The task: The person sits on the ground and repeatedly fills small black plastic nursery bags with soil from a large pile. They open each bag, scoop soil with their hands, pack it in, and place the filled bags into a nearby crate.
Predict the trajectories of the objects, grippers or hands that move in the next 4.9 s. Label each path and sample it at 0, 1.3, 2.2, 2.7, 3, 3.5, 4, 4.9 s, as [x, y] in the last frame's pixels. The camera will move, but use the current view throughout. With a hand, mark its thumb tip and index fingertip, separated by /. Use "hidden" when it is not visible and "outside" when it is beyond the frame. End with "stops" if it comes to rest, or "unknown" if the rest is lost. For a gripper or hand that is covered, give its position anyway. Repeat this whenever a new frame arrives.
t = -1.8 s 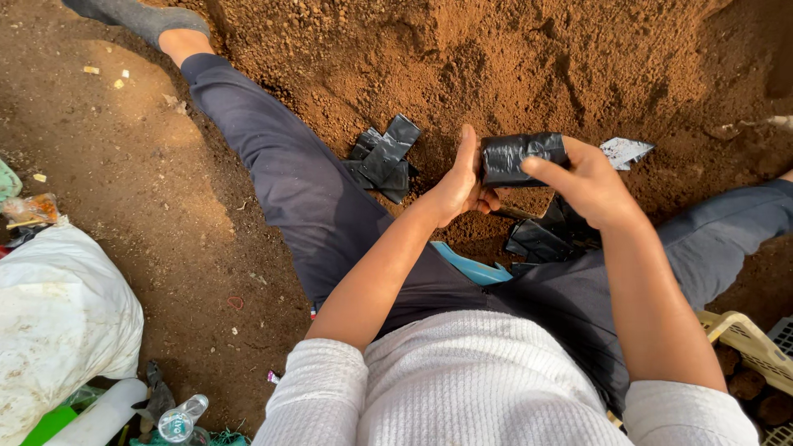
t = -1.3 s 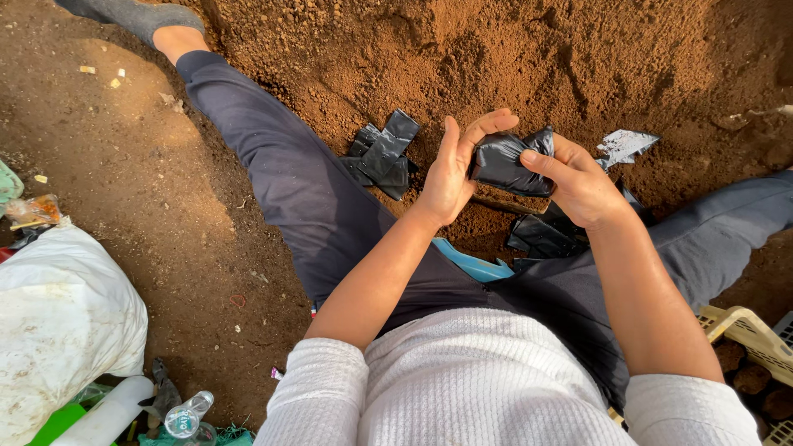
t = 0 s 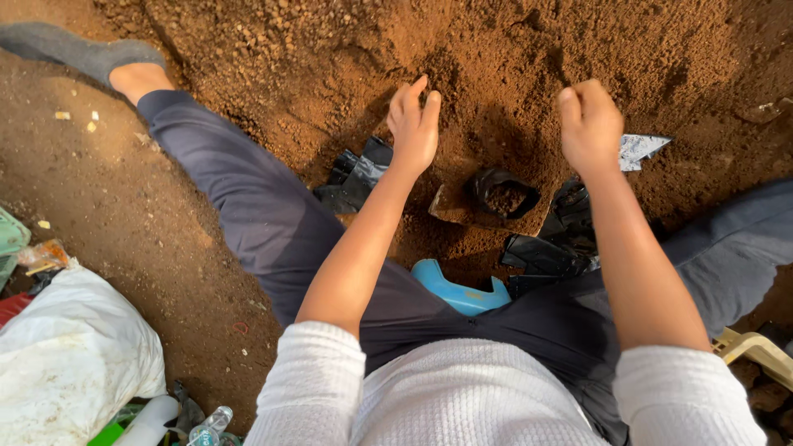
black plastic nursery bag: [503, 196] [508, 200] [480, 195] [483, 197] [473, 198] [474, 192] [475, 198] [488, 215]
left hand: [441, 89]/[429, 73] [499, 197]/[514, 186] [465, 209]/[461, 163] [473, 212]/[482, 168] [472, 215]/[490, 173] [470, 214]/[477, 166] [471, 222]/[482, 173] [469, 210]/[452, 225]
right hand: [553, 92]/[561, 98] [607, 125]/[569, 126] [523, 215]/[519, 187] [504, 229]/[510, 199] [491, 235]/[487, 206] [486, 244]/[478, 222] [502, 230]/[496, 222] [516, 208]/[528, 228]

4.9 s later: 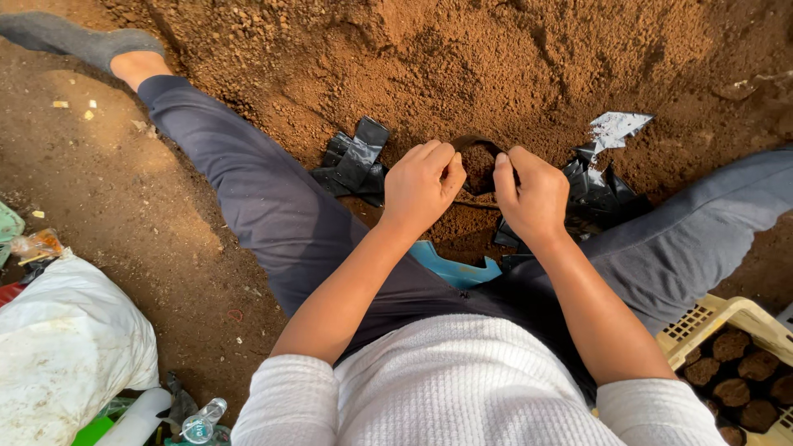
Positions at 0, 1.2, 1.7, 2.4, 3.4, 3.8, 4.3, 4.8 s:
black plastic nursery bag: [476, 166] [465, 156] [465, 169] [443, 168] [466, 182] [467, 177] [463, 173] [603, 212]
left hand: [457, 159]/[442, 176] [487, 63]/[493, 63] [461, 180]/[460, 152] [423, 160]/[420, 150] [445, 168]/[440, 167] [447, 169]/[441, 172] [446, 164]/[437, 175] [520, 161]/[523, 181]
right hand: [502, 158]/[514, 179] [539, 46]/[507, 55] [517, 82]/[503, 103] [463, 151]/[478, 161] [489, 165]/[496, 173] [491, 170]/[497, 178] [483, 171]/[494, 171] [639, 228]/[632, 209]

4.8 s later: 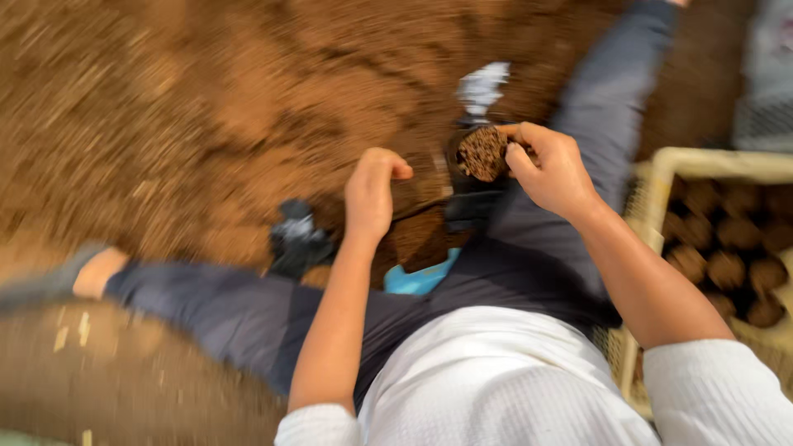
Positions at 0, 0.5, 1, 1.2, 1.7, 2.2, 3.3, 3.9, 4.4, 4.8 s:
black plastic nursery bag: [481, 155] outside [766, 360] [746, 356] [751, 366] [751, 352] [761, 371] hidden hidden hidden
black plastic nursery bag: hidden hidden hidden hidden hidden hidden hidden [515, 100] [509, 102] [475, 110]
left hand: [385, 159]/[403, 172] [700, 233]/[692, 224] [734, 275]/[720, 264] [741, 281]/[723, 270] [735, 284]/[712, 276] [718, 275]/[703, 266] [703, 253]/[697, 243] [460, 166]/[463, 160] [431, 158]/[435, 153] [459, 122]/[457, 115]
right hand: [514, 149]/[503, 138] outside [758, 372]/[743, 370] [733, 360]/[719, 361] [767, 356]/[740, 352] [702, 336]/[732, 334] [743, 349]/[788, 363] [511, 91]/[515, 83] [506, 98]/[507, 97] [515, 105]/[513, 101]

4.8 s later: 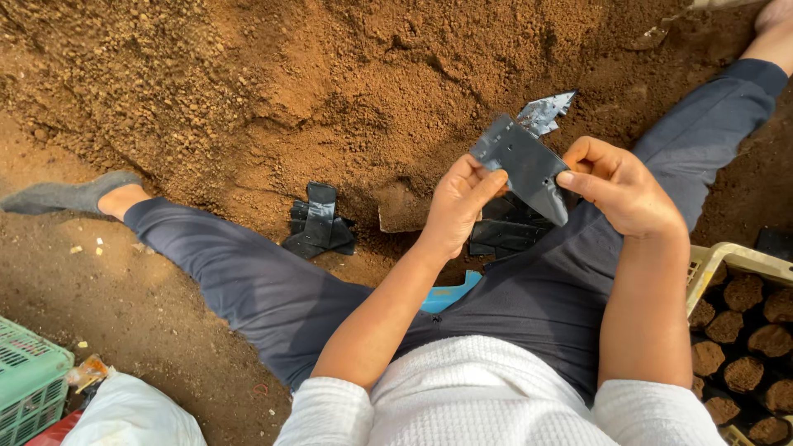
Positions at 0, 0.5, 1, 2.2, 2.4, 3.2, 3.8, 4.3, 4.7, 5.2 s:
black plastic nursery bag: [520, 167] [497, 172] [475, 217] [459, 193] [454, 191] [443, 187] [438, 167] [434, 163] [427, 152] [388, 144]
left hand: [500, 175]/[501, 164] [459, 182]/[444, 165] [461, 208]/[457, 205] [435, 197]/[416, 208] [425, 196]/[410, 207] [431, 188]/[423, 191] [418, 174]/[401, 170] [412, 171]/[393, 176] [409, 165]/[395, 160] [369, 153]/[366, 138]
right hand: [565, 176]/[564, 169] [532, 185]/[530, 183] [485, 194]/[493, 220] [476, 190]/[506, 189] [481, 182]/[504, 197] [458, 192]/[464, 181] [460, 162]/[473, 157] [460, 156]/[478, 164] [444, 153]/[458, 140] outside

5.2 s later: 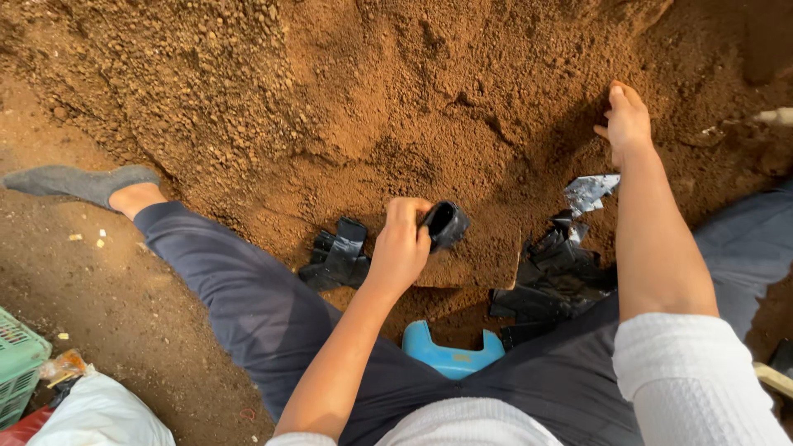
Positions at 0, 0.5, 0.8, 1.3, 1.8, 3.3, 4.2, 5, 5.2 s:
black plastic nursery bag: [445, 225] [420, 209] [415, 201] [436, 202] [462, 204] [457, 266] [434, 278] [436, 301] [435, 304]
left hand: [423, 229]/[423, 214] [399, 211]/[406, 198] [399, 206]/[408, 188] [431, 208]/[429, 175] [442, 228]/[453, 181] [442, 245]/[439, 233] [395, 253]/[424, 244] [366, 271]/[418, 276] [374, 265]/[428, 268]
right hand: [611, 76]/[610, 71] [513, 121]/[524, 134] [506, 128]/[481, 137] [500, 143]/[477, 146] [503, 206]/[492, 166] [475, 226]/[472, 236] [440, 290]/[445, 277] [446, 319]/[455, 305] [439, 313]/[441, 305]

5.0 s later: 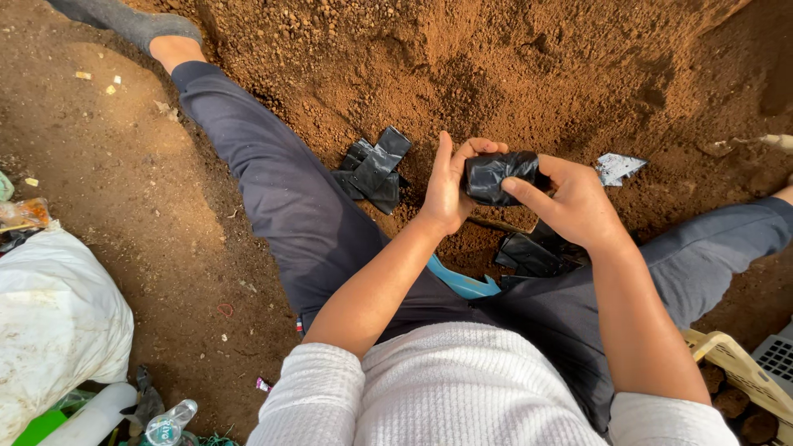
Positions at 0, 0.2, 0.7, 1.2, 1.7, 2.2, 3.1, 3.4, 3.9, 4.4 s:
black plastic nursery bag: [502, 177] [500, 180] [510, 178] [514, 175] [508, 178] [507, 177] [510, 173] [586, 179] [524, 166] [514, 138]
left hand: [442, 137]/[490, 153] [449, 134]/[496, 152] [459, 136]/[505, 164] [474, 161]/[505, 138] [458, 149]/[494, 150] [441, 141]/[493, 141] [447, 142]/[503, 139] [536, 207]/[549, 195] [496, 111]/[499, 100] [514, 55]/[507, 40]
right hand: [511, 191]/[516, 186] [511, 179]/[506, 181] [518, 182]/[520, 174] [533, 164]/[526, 158] [511, 177]/[514, 173] [513, 189]/[531, 184] [518, 174]/[511, 170] [593, 175]/[589, 177] [511, 187]/[523, 188] [568, 64]/[574, 64]

